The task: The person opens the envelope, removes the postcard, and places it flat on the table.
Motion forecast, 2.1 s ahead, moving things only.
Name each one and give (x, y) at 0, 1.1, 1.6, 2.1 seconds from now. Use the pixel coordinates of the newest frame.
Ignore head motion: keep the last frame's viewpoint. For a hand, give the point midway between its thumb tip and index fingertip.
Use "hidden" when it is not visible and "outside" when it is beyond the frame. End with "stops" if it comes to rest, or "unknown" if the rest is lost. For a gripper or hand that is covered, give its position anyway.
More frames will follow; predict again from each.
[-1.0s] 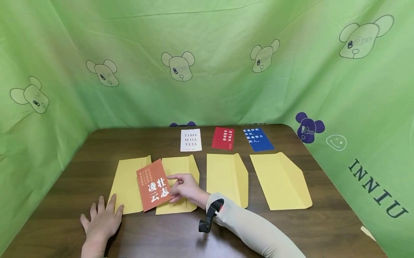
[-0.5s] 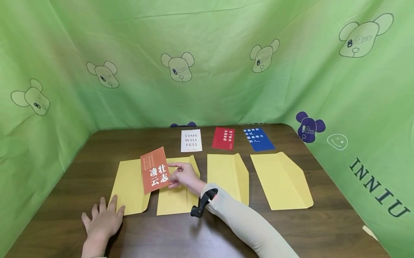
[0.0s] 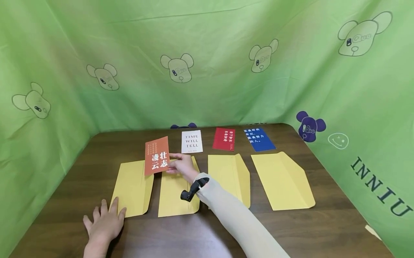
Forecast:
orange postcard with white Chinese characters: (157, 156) (163, 146) stops
right hand: (179, 160) (183, 149) stops

